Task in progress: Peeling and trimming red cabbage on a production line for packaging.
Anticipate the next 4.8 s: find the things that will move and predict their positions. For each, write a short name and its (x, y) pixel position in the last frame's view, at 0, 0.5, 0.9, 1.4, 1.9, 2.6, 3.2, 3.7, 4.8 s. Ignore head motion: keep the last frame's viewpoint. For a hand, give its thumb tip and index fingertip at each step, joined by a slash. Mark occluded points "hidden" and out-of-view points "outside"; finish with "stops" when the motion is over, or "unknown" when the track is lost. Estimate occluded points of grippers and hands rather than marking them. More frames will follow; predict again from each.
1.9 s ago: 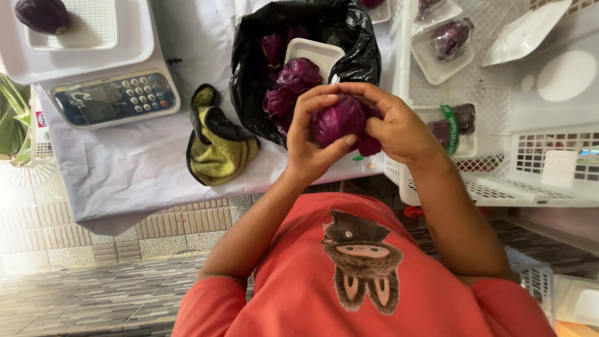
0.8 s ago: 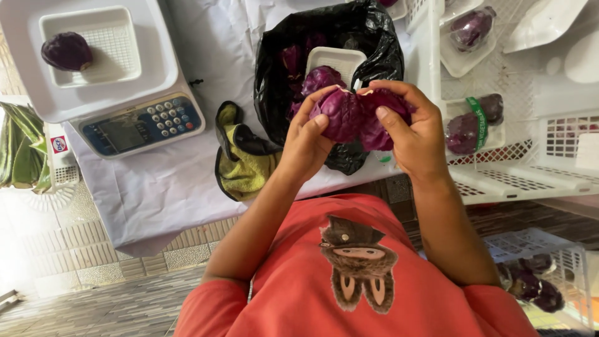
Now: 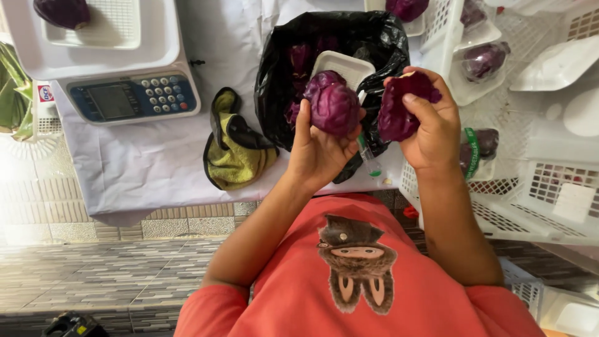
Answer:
small red cabbage head: (335, 110) (296, 117) (282, 124) (294, 128) (312, 140) (323, 125) (327, 114) (340, 112) (341, 115)
large red cabbage leaf: (403, 107) (360, 113) (338, 113) (326, 87) stops
left hand: (305, 101)/(352, 106) (270, 105)/(308, 111) (260, 112)/(293, 115) (267, 129)/(291, 98) (288, 148)/(312, 104) (308, 134)/(317, 85) (303, 114)/(320, 96) (323, 117)/(331, 105) (331, 120)/(327, 103)
right hand: (405, 96)/(410, 72) (355, 101)/(362, 80) (325, 108)/(336, 80) (333, 106)/(330, 96) (339, 129)/(338, 127) (348, 128)/(347, 104) (349, 127)/(349, 98) (347, 131)/(355, 94) (369, 126)/(354, 97)

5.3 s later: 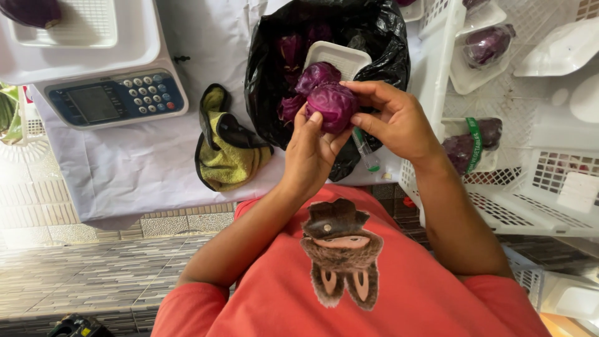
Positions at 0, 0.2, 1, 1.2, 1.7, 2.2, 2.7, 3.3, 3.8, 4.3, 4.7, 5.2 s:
small red cabbage head: (331, 107) (333, 111) (330, 116) (335, 120) (338, 131) (339, 134) (337, 128) (330, 133) (332, 127) (325, 130) (328, 123) (330, 120)
crumpled red cabbage leaf: hidden hidden hidden hidden hidden hidden hidden hidden (355, 113) (358, 118) (350, 110) (373, 115)
left hand: (316, 115)/(316, 98) (321, 118)/(316, 100) (326, 118)/(326, 111) (329, 122)/(331, 113) (330, 128)/(341, 123) (335, 130)/(342, 125) (327, 124)/(338, 120) (338, 130)/(329, 122) (338, 128)/(329, 118) (329, 130)/(326, 121) (336, 124)/(318, 102) (348, 143)/(323, 89)
right hand: (348, 117)/(346, 81) (351, 119)/(343, 86) (359, 110)/(367, 118) (369, 107)/(372, 112) (361, 135)/(354, 106) (367, 136)/(344, 109) (360, 119)/(357, 96) (352, 128)/(344, 116) (368, 107)/(369, 102) (347, 126)/(352, 113) (354, 109)/(360, 105) (343, 119)/(357, 103)

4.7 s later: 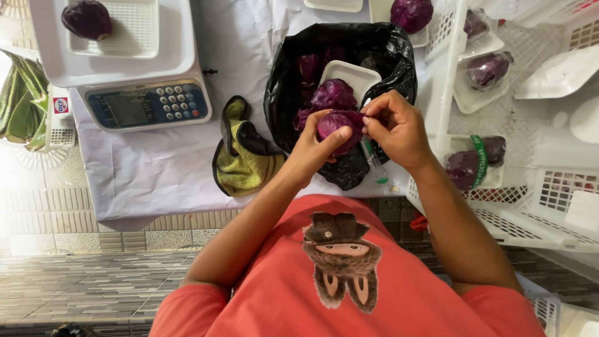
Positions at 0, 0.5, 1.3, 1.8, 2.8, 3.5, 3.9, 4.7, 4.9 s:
small red cabbage head: (340, 131) (343, 127) (343, 127) (340, 126) (339, 128) (340, 119) (336, 115) (344, 116) (346, 117)
crumpled red cabbage leaf: (360, 119) (382, 123) (381, 114) (374, 123) (373, 118) (381, 109) (389, 85) (375, 120) hidden
left hand: (348, 130)/(331, 113) (359, 148)/(336, 100) (345, 131)/(344, 105) (353, 137)/(334, 103) (348, 121)/(332, 100) (345, 138)/(340, 95) (318, 117)/(336, 94) (321, 115)/(346, 98) (329, 126)/(343, 95)
right hand: (364, 118)/(370, 115) (354, 126)/(368, 112) (361, 136)/(368, 96) (365, 125)/(355, 110) (366, 116)/(357, 113) (384, 106)/(383, 105) (400, 89)/(402, 91) (353, 114)/(351, 115) (360, 117)/(347, 116)

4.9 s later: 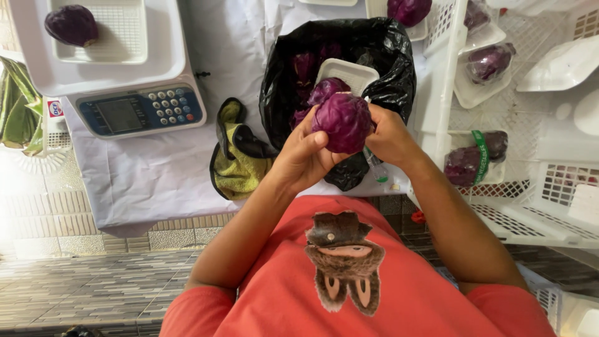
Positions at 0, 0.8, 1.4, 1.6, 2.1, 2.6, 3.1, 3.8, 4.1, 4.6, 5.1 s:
small red cabbage head: (343, 123) (322, 114) (334, 109) (339, 109) (344, 112) (341, 120) (338, 120) (343, 108) (339, 110) (346, 119) (339, 122)
left hand: (325, 133)/(339, 99) (302, 126)/(318, 84) (316, 106)/(316, 90) (327, 112)/(315, 89) (339, 121)/(327, 95) (350, 142)/(325, 101) (347, 141)/(322, 102) (319, 103)/(338, 105) (318, 102)/(334, 110) (330, 114)/(331, 122) (324, 112)/(324, 127)
right hand: (357, 119)/(344, 118) (373, 100)/(367, 91) (365, 108)/(369, 100) (347, 122)/(366, 94) (352, 127)/(360, 91) (352, 138)/(351, 103) (354, 133)/(348, 102) (374, 102)/(371, 89) (358, 118)/(358, 101) (373, 116)/(368, 111) (358, 129)/(363, 112)

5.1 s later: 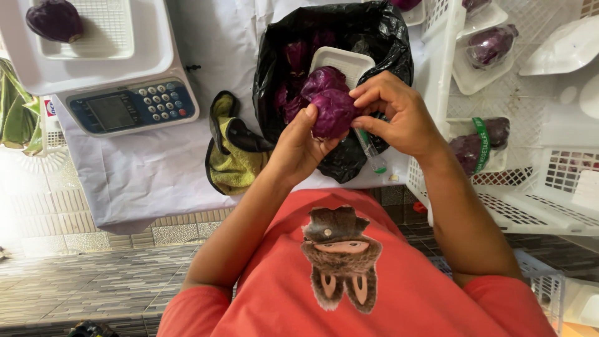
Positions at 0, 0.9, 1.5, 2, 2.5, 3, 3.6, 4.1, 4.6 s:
curved red cabbage leaf: hidden hidden (351, 97) (347, 103) (349, 98) (374, 92) (355, 112) (356, 112) (361, 110)
left hand: (314, 103)/(315, 119) (316, 104)/(322, 113) (320, 116)/(325, 104) (331, 119)/(324, 81) (330, 112)/(323, 90) (352, 126)/(331, 90) (340, 117)/(327, 96) (343, 121)/(328, 95) (357, 141)/(332, 94)
right hand: (351, 120)/(355, 102) (363, 105)/(357, 90) (370, 91)/(364, 95) (362, 97)/(356, 100) (334, 127)/(342, 86) (369, 86)/(376, 89) (350, 120)/(346, 103) (340, 123)/(341, 103) (349, 106)/(344, 98)

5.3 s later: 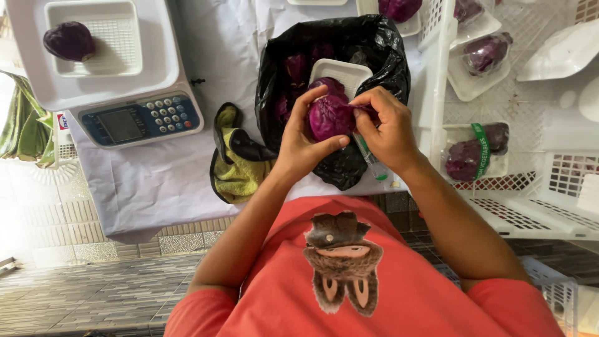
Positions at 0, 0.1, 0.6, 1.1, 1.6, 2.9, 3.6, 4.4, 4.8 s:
small red cabbage head: (330, 119) (329, 120) (322, 125) (321, 123) (324, 121) (324, 125) (332, 129) (337, 124) (344, 129)
curved red cabbage leaf: (363, 111) (362, 114) (352, 111) (349, 123) (351, 116) (339, 108) (361, 97) (370, 93) (374, 98)
left hand: (348, 139)/(319, 85) (350, 142)/(321, 87) (343, 138)/(324, 98) (334, 124)/(318, 101) (339, 124)/(319, 97) (331, 122)/(324, 99) (345, 152)/(334, 92) (317, 138)/(338, 99) (322, 145)/(354, 94)
right hand: (357, 108)/(351, 105) (353, 108)/(349, 106) (355, 107)/(347, 109) (348, 129)/(337, 112) (356, 117)/(342, 105) (347, 112)/(338, 103) (378, 86)/(366, 88) (378, 85)/(372, 86) (385, 90)/(377, 90)

